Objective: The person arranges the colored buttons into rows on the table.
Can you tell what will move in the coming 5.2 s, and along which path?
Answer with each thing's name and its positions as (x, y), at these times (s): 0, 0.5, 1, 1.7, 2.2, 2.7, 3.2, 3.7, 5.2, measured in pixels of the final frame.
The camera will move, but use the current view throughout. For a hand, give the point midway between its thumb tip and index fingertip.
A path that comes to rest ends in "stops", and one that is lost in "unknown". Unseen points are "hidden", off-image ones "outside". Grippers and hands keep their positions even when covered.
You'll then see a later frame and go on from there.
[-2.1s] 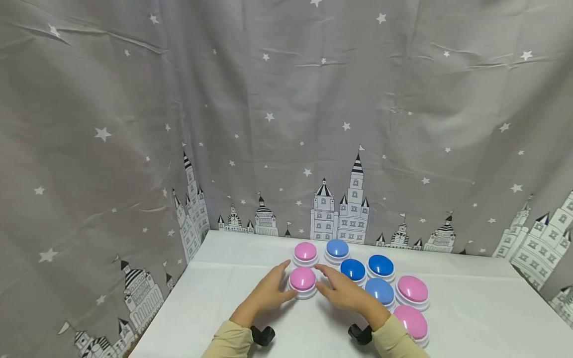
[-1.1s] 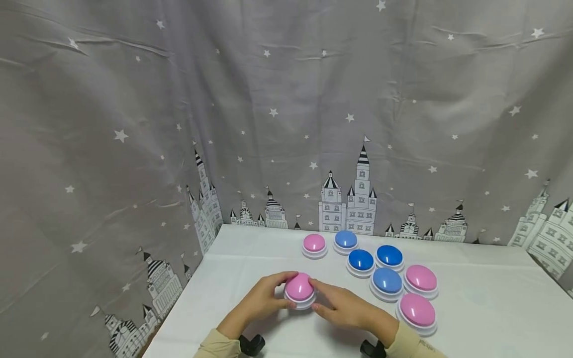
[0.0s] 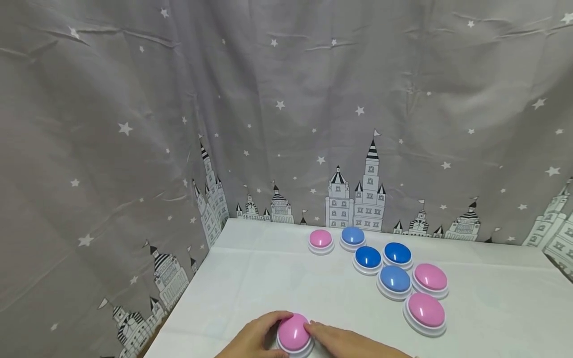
pink button with white base: (321, 241) (321, 241) (321, 241) (320, 241) (319, 244) (307, 269) (302, 290) stops
left hand: (281, 333) (277, 328) (272, 302) (299, 242) (305, 243) (293, 267) (287, 289) (286, 289) (391, 300)
right hand: (298, 349) (298, 347) (303, 310) (316, 245) (314, 247) (306, 277) (301, 300) (300, 304) (417, 303)

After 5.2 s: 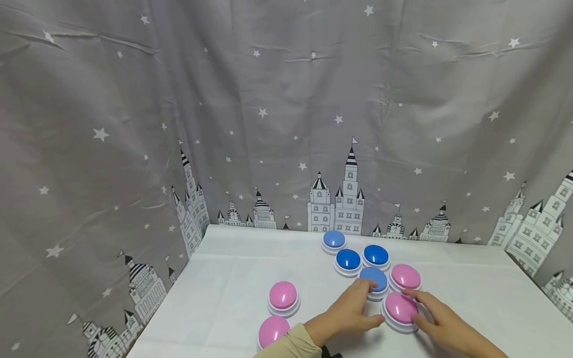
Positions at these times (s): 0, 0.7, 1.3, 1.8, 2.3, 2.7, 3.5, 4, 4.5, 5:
pink button with white base: (401, 310) (400, 313) (384, 312) (357, 313) (335, 320) (323, 325) (317, 338) stops
left hand: (370, 301) (381, 310) (365, 311) (339, 313) (316, 319) (303, 322) (296, 337) (295, 338) (296, 339) (314, 312)
right hand: (394, 302) (393, 309) (378, 312) (355, 314) (335, 325) (323, 331) (317, 347) (319, 352) (319, 353) (332, 332)

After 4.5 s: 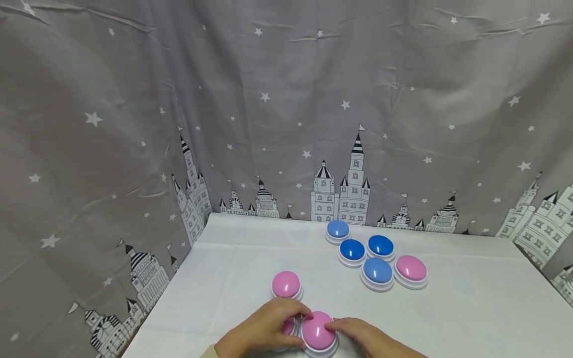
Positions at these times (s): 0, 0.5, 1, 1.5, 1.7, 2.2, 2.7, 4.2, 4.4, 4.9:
light blue button with white base: (377, 272) (377, 272) (377, 272) (377, 272) (378, 274) (377, 274) (376, 276) (349, 276) (341, 279) (329, 285)
left hand: (299, 331) (318, 305) (346, 278) (355, 266) (357, 267) (362, 269) (360, 273) (332, 271) (325, 273) (313, 279)
right hand: (322, 345) (336, 324) (360, 282) (377, 269) (376, 270) (372, 276) (372, 280) (346, 279) (340, 282) (328, 288)

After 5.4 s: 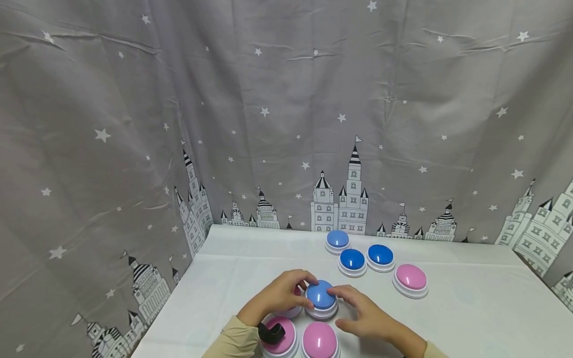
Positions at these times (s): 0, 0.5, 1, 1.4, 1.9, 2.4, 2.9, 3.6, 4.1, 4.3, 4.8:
pink button with white base: (410, 279) (410, 279) (410, 279) (410, 279) (410, 279) (412, 280) (413, 280) (410, 280) (398, 284) (388, 286) (374, 292)
left hand: (306, 294) (305, 297) (307, 299) (322, 290) (361, 282) (384, 276) (395, 278) (391, 275) (380, 279) (370, 280) (356, 287)
right hand: (320, 304) (320, 308) (321, 309) (334, 297) (380, 272) (405, 274) (406, 276) (404, 274) (395, 278) (386, 281) (374, 287)

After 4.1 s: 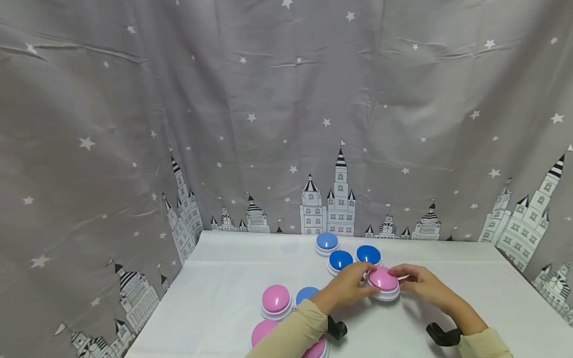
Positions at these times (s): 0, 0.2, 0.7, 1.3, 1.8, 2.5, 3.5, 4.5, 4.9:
pink button with white base: (383, 282) (374, 285) (360, 291) (354, 317) (352, 339) (352, 348) (350, 344) stops
left hand: (367, 278) (358, 280) (343, 288) (336, 313) (334, 335) (332, 344) (327, 266) stops
right hand: (381, 277) (372, 280) (360, 287) (358, 312) (355, 334) (356, 341) (343, 272) (338, 270) (338, 268)

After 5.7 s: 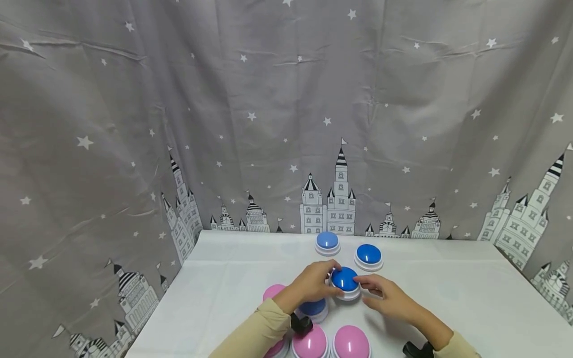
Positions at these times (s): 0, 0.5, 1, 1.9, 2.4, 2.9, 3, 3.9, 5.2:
dark blue button with white base: (346, 282) (347, 298) (347, 304) (347, 307) (347, 307) (347, 307) (347, 307) (347, 307) hidden
dark blue button with white base: (369, 257) (369, 257) (369, 257) (369, 257) (369, 257) (370, 256) (371, 256) (371, 263) (384, 309)
left hand: (332, 281) (334, 297) (333, 304) (336, 298) (348, 269) (354, 257) (355, 256) (356, 261) (368, 307)
right hand: (346, 287) (348, 305) (349, 312) (353, 297) (365, 266) (363, 260) (364, 259) (365, 265) (384, 311)

